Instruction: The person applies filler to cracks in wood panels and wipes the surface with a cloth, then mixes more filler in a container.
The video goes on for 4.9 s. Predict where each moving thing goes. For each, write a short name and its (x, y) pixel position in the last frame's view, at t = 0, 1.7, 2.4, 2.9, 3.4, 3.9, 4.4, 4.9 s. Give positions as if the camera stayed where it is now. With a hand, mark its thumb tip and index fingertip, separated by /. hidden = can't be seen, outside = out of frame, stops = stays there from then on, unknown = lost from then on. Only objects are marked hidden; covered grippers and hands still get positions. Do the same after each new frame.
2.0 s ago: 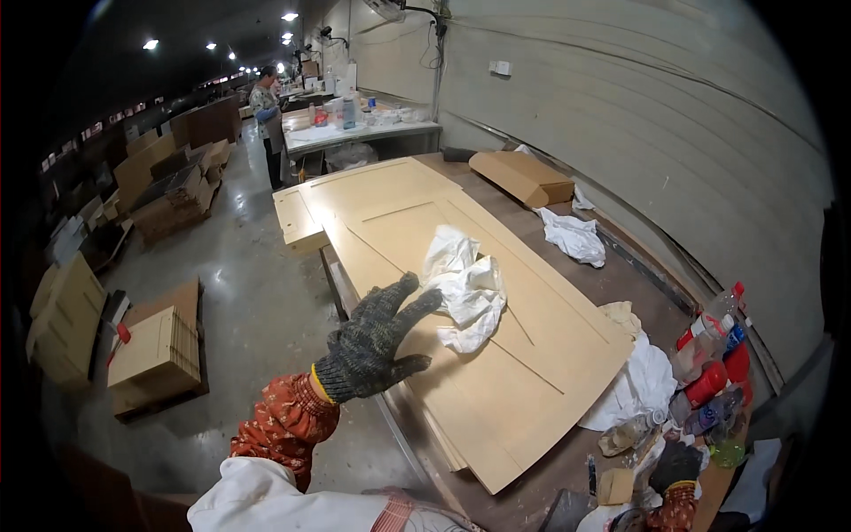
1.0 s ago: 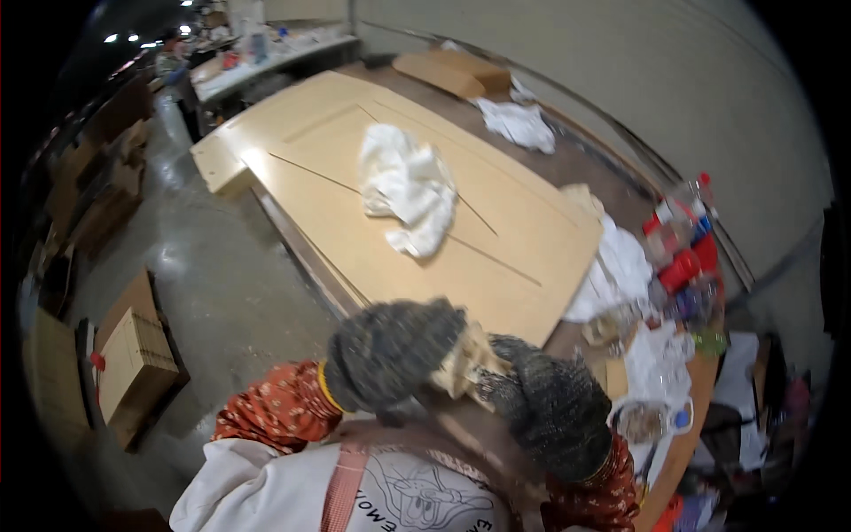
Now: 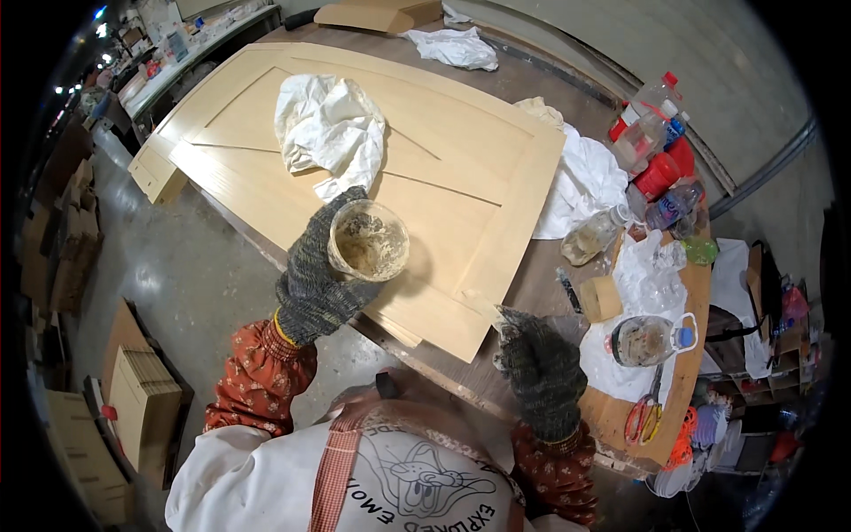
clear plastic cup of filler: (368, 242) (362, 240) (361, 242) (362, 242) (363, 243) (361, 246) (445, 320) (535, 343)
small flat filler spatula: (487, 313) (482, 295) (495, 316) (498, 323) (488, 313) (498, 317) (462, 330) hidden
left hand: (387, 272)/(353, 195) (386, 273)/(351, 200) (385, 269)/(347, 198) (381, 267)/(346, 199) (381, 267)/(344, 199) (381, 273)/(342, 202) (429, 331)/(440, 255) (492, 352)/(533, 300)
right hand: (508, 343)/(510, 319) (517, 326)/(504, 293) (520, 336)/(515, 319) (519, 335)/(518, 321) (523, 333)/(520, 322) (519, 332)/(520, 321) (495, 350)/(496, 323) (574, 342)/(575, 318)

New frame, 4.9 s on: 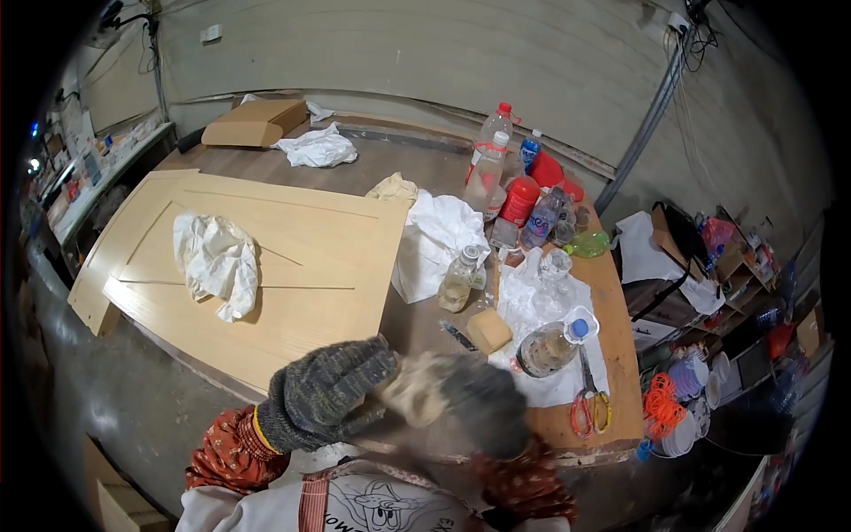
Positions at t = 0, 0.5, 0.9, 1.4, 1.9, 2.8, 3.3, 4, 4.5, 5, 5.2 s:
clear plastic cup of filler: (419, 390) (524, 303) stops
grooved light wood door panel: (266, 266) (266, 266) (266, 266) (238, 284) (232, 294) (201, 326) (225, 324) (248, 310) (242, 298) stops
crumpled off-white wiping cloth: (217, 261) (217, 261) (217, 261) (217, 261) (217, 261) (250, 242) (401, 319) (411, 322) (380, 293) (388, 332) (388, 332)
gray sandpaper square: (470, 379) (470, 379) (470, 379) (470, 379) (470, 379) (470, 379) (470, 379) (470, 379) (470, 379) (509, 378) (530, 377)
left hand: (379, 405)/(388, 356) (263, 400)/(238, 371) (243, 414)/(217, 392) (265, 386)/(264, 386) (178, 366)/(184, 352) (272, 452)/(266, 427) (257, 444)/(237, 424) (252, 442)/(243, 430) (202, 430)/(192, 409) (176, 405)/(184, 400) (177, 409)/(182, 399)
right hand: (455, 379)/(450, 359) (533, 291)/(538, 289) (431, 217)/(434, 203) (394, 219)/(406, 202) (384, 348)/(403, 315) (254, 260)/(246, 249) (429, 326)/(406, 310) (403, 340)/(398, 319) (481, 279)/(492, 214) (491, 398)/(500, 369) (473, 371)/(488, 350)

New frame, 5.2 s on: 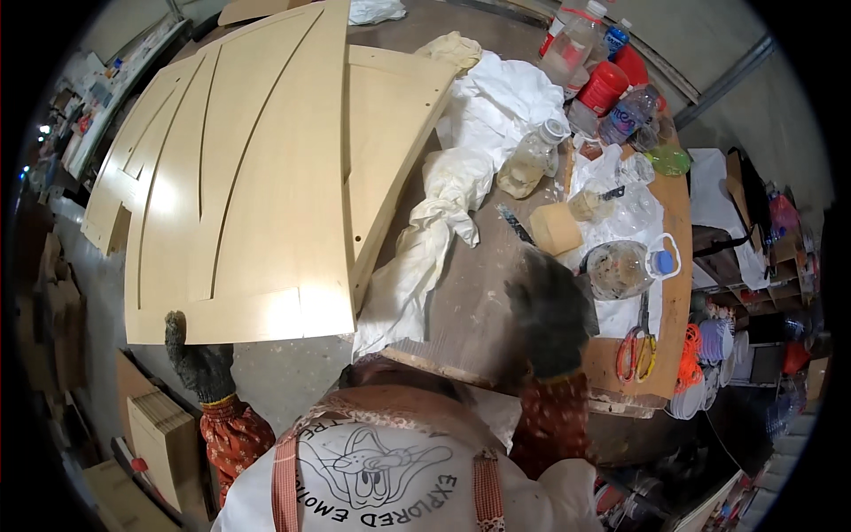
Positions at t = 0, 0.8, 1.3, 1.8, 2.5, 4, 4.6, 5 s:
grooved light wood door panel: (243, 182) (240, 187) (251, 186) (254, 183) (259, 182) (254, 185) (251, 200) (252, 204)
narrow dark metal blade: (517, 226) (459, 343) (475, 328) (377, 282) (388, 284) (398, 273) (299, 297) hidden
gray sandpaper square: (585, 303) (562, 307) stops
left hand: (175, 327)/(179, 313) (200, 333)/(186, 316) (249, 329)/(277, 327) (289, 346)/(284, 331) (297, 349)/(286, 328) (298, 348)/(290, 333) (311, 335)/(312, 318) (296, 355)/(299, 334)
right hand: (518, 277)/(540, 255) (468, 375)/(470, 357) (484, 352)/(482, 338) (421, 330)/(429, 300) (424, 311)/(457, 327) (434, 325)/(459, 314) (355, 346)/(327, 300) (490, 274)/(495, 248)

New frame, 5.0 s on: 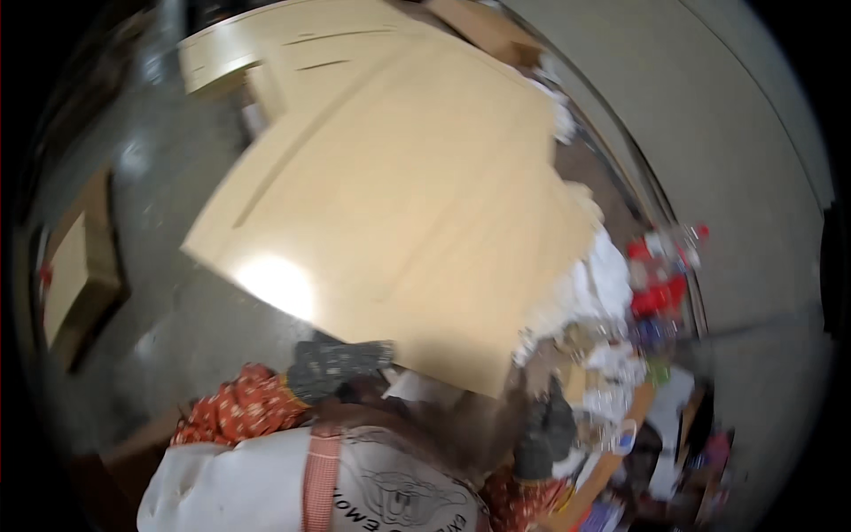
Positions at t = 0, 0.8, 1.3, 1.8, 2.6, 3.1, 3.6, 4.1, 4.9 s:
clear plastic cup of filler: hidden hidden (610, 352) (475, 343) (434, 408) (382, 375) (331, 352) (309, 336) (309, 333)
small flat filler spatula: hidden hidden hidden hidden (442, 452) (410, 362) (384, 276) (368, 259) (360, 256)
grooved light wood door panel: (399, 213) (410, 190) stops
left hand: (354, 367)/(367, 352) (303, 320)/(310, 304) (437, 369)/(431, 306) (441, 329)/(450, 290) (419, 404)/(439, 367) (378, 363)/(399, 327) (314, 372)/(336, 313) (319, 362)/(327, 306) (310, 365)/(320, 294)
right hand: (537, 396)/(548, 381) (603, 360)/(616, 332) (563, 331)/(568, 283) (505, 368)/(481, 322) (466, 398)/(439, 379) (411, 415)/(395, 391) (426, 325)/(420, 309) (425, 309)/(422, 274) (428, 314)/(421, 272)

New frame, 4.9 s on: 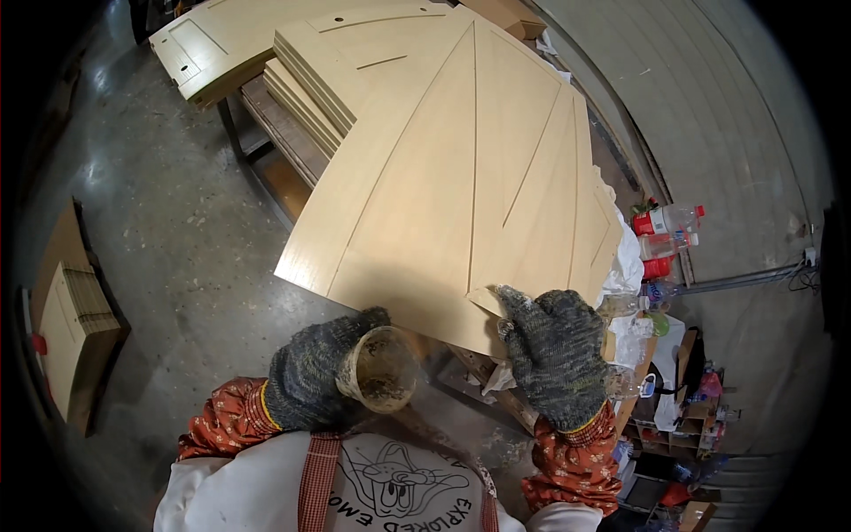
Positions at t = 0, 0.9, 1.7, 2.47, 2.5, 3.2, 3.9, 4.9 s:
small flat filler spatula: (485, 301) (484, 290) (487, 296) (486, 289) (484, 290) (485, 291) (483, 282) (475, 275)
right hand: (514, 329)/(510, 289) (523, 323)/(508, 279) (527, 338)/(510, 286) (525, 337)/(505, 279) (526, 338)/(504, 282) (524, 336)/(507, 283) (519, 321)/(499, 275) (508, 282)/(482, 258)

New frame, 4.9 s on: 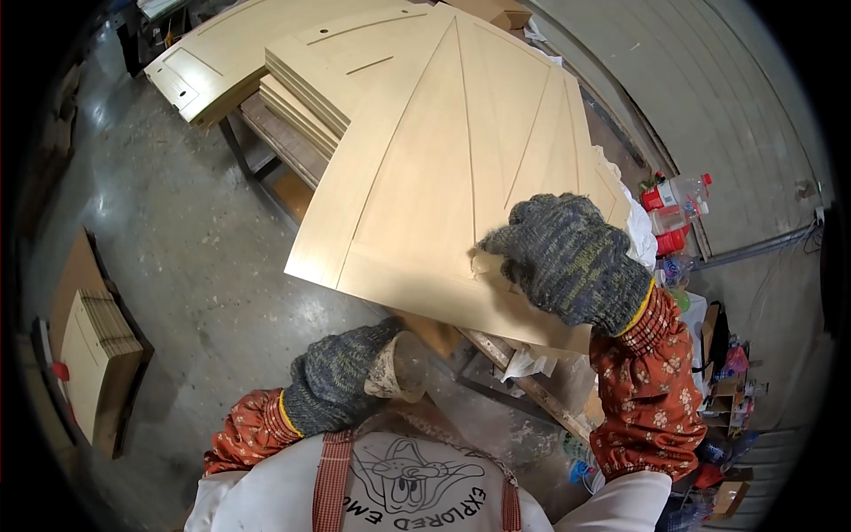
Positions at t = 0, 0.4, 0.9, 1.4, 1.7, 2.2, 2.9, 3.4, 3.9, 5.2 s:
clear plastic cup of filler: (398, 367) (401, 362) (398, 358) (397, 360) (402, 360) (394, 355) (405, 355) (436, 378) hidden (623, 349)
small flat filler spatula: (484, 263) (487, 266) (492, 265) (492, 274) (499, 283) (495, 273) (445, 367) (511, 398) hidden hidden
grooved light wood door panel: (463, 180) (463, 180) (463, 180) (463, 180) (463, 180) (463, 180) (463, 180) (463, 180) (463, 180) (484, 179)
left hand: (407, 388)/(402, 335) (416, 385)/(403, 323) (419, 387)/(410, 330) (416, 388)/(403, 326) (426, 390)/(408, 324) (418, 388)/(394, 318) (437, 391)/(410, 315) (457, 411)/(464, 341) (530, 417)/(563, 393) (489, 320)/(536, 304)
right hand: (518, 267)/(490, 245) (508, 276)/(500, 244) (511, 277)/(503, 247) (513, 288)/(503, 264) (510, 306)/(507, 275) (519, 286)/(511, 259) (498, 369)/(488, 343) (532, 411)/(533, 381) (562, 436)/(561, 415) (576, 403)/(578, 391)

